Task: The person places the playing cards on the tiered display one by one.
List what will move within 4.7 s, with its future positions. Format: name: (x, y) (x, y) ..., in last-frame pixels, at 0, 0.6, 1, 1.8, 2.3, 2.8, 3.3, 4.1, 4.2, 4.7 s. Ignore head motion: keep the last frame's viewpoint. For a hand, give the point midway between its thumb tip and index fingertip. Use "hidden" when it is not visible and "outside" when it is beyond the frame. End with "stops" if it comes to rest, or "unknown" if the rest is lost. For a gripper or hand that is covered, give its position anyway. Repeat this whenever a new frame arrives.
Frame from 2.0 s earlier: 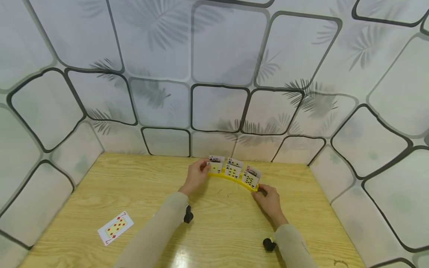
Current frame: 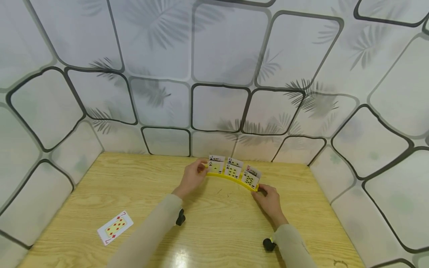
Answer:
left hand: (208, 166) (193, 173) (175, 181) (138, 202) (133, 214) stops

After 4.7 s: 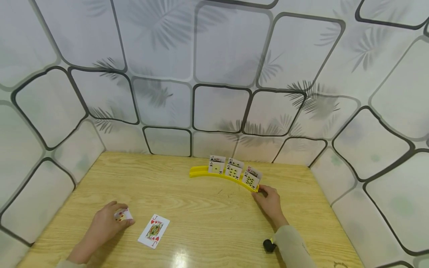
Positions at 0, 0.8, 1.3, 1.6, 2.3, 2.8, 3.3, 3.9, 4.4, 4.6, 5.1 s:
seven of diamonds playing card: (120, 220) (122, 219) (122, 218) (123, 218) (120, 221) (125, 217) (139, 194) (167, 174) (180, 167) (184, 164) (191, 160)
left hand: (131, 214) (131, 213) (132, 214) (133, 213) (130, 212) (132, 201) (142, 183) (164, 165) (176, 160) (179, 158) (186, 155)

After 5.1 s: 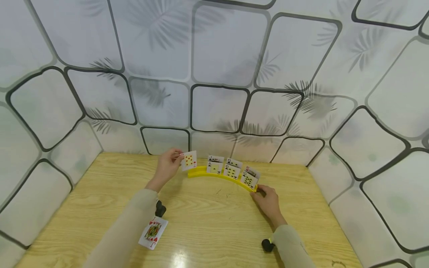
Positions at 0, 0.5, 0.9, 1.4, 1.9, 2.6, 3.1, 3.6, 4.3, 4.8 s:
seven of diamonds playing card: (189, 161) (194, 160) (196, 160) stops
left hand: (184, 155) (189, 154) (191, 155) (192, 157) (193, 157) (194, 157) (193, 158) (188, 162) (171, 179) (161, 197)

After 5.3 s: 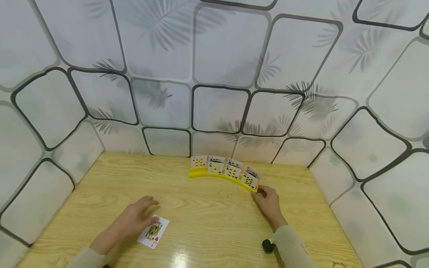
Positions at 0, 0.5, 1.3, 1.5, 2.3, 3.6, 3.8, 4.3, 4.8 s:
jack of hearts playing card: (153, 232) (153, 232) (153, 230) (153, 229) (153, 228) (155, 218) (158, 213) (168, 199) (180, 189)
left hand: (159, 210) (158, 217) (157, 220) (157, 221) (157, 220) (158, 202) (160, 199) (167, 188) (176, 180)

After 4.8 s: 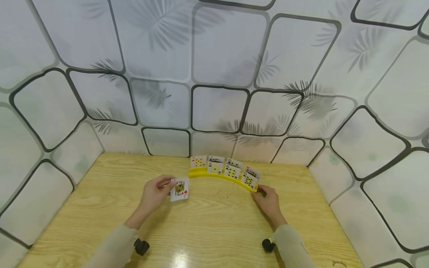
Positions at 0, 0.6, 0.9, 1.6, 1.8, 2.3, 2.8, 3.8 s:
jack of hearts playing card: (180, 189) (190, 178) (192, 175) (195, 169) stops
left hand: (176, 180) (183, 172) (186, 170) (189, 165) (190, 165) stops

